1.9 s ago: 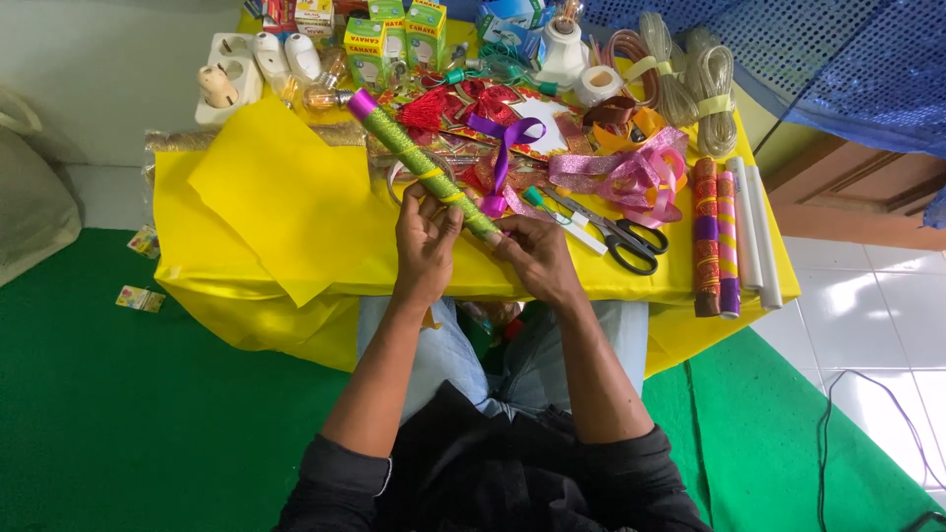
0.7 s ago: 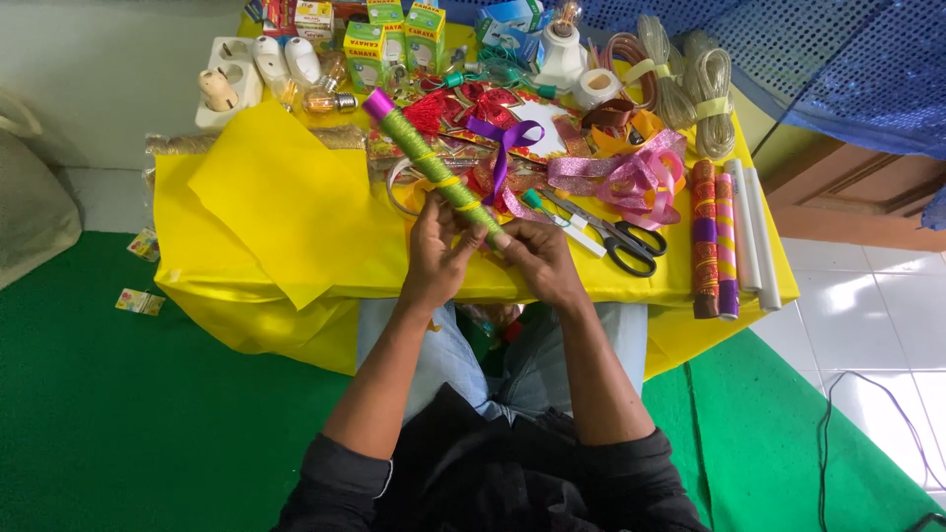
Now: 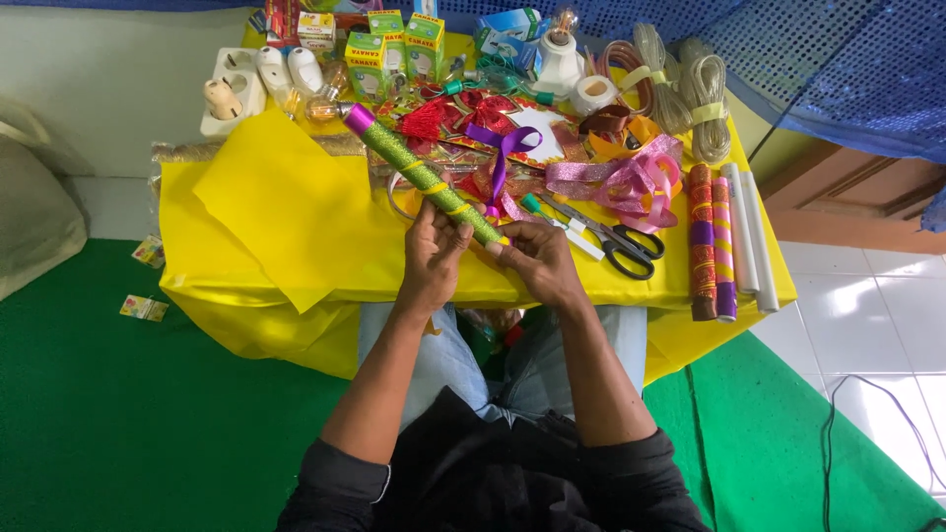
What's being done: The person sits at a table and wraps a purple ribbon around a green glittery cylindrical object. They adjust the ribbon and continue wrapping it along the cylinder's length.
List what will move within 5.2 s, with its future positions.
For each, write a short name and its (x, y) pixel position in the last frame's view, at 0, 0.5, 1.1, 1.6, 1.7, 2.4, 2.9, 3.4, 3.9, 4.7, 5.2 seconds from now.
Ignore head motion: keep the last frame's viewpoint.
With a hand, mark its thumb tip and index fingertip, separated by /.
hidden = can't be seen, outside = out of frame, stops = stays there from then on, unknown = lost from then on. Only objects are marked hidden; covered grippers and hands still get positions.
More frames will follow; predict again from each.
green glittery tube: (426, 177) (432, 167) (434, 156) (457, 156) (461, 157) (478, 160) (478, 161) (463, 160) (458, 166) (423, 92) (368, 74)
magenta-purple ribbon: (494, 210) (494, 210) (519, 208) (519, 213) (516, 215) (510, 218) (511, 216) (507, 219) (498, 233) (493, 186) (456, 171)
orange ribbon strip: (430, 327) (430, 327) (430, 327) (430, 327) (430, 327) (430, 327) (430, 327) (430, 327) (430, 327) (430, 327) (438, 302)
left hand: (475, 225)/(461, 190) (482, 231)/(452, 179) (460, 224)/(446, 203) (470, 226)/(492, 219) (473, 226)/(497, 219) (491, 237)/(513, 218) (494, 241)/(509, 215) (486, 240)/(494, 212) (488, 242)/(490, 213) (494, 156)/(481, 139) (448, 139)/(430, 123)
right hand: (491, 249)/(487, 239) (493, 244)/(486, 235) (512, 231)/(510, 222) (517, 235)/(513, 231) (511, 236)/(509, 236) (503, 237)/(502, 239) (504, 235)/(503, 238) (499, 231)/(502, 232) (499, 234)/(500, 232) (503, 227)/(502, 227) (423, 287)/(416, 276)

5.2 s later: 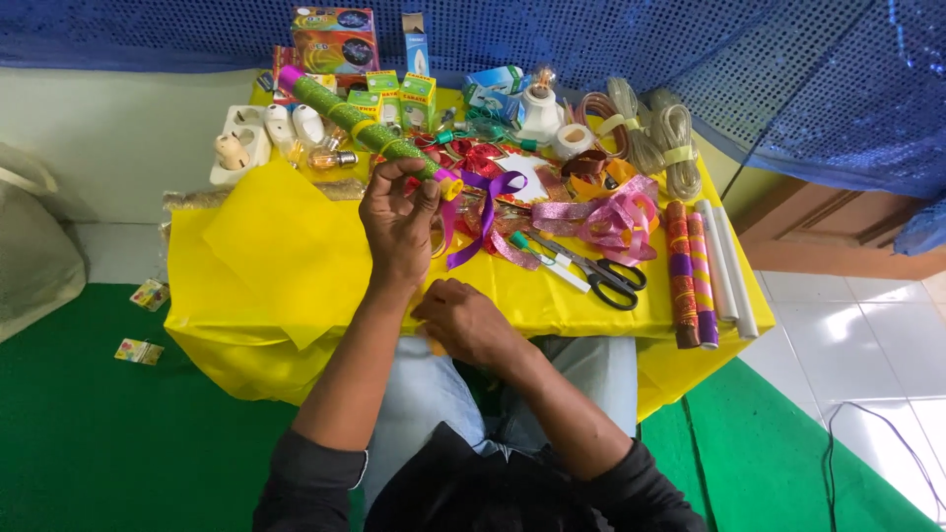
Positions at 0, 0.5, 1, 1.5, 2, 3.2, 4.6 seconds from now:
green glittery tube: (368, 132) (374, 150) (405, 190) (414, 203) (421, 206) (393, 222) (406, 236)
magenta-purple ribbon: (448, 214) (458, 230) (487, 255) (493, 265) (496, 274) (492, 278) (494, 245)
orange ribbon strip: (433, 337) (485, 224) hidden hidden hidden hidden hidden
left hand: (439, 186)/(424, 172) (448, 205)/(434, 196) (489, 235)/(470, 229) (494, 251)/(482, 245) (497, 259)/(491, 247) (476, 242)/(474, 232) (476, 261)/(478, 251)
right hand: (418, 322)/(411, 312) (531, 216)/(540, 184) (511, 253)/(506, 234) (510, 253)/(508, 234) (514, 255)/(511, 242) (496, 290)/(479, 288) (515, 265)/(505, 227)

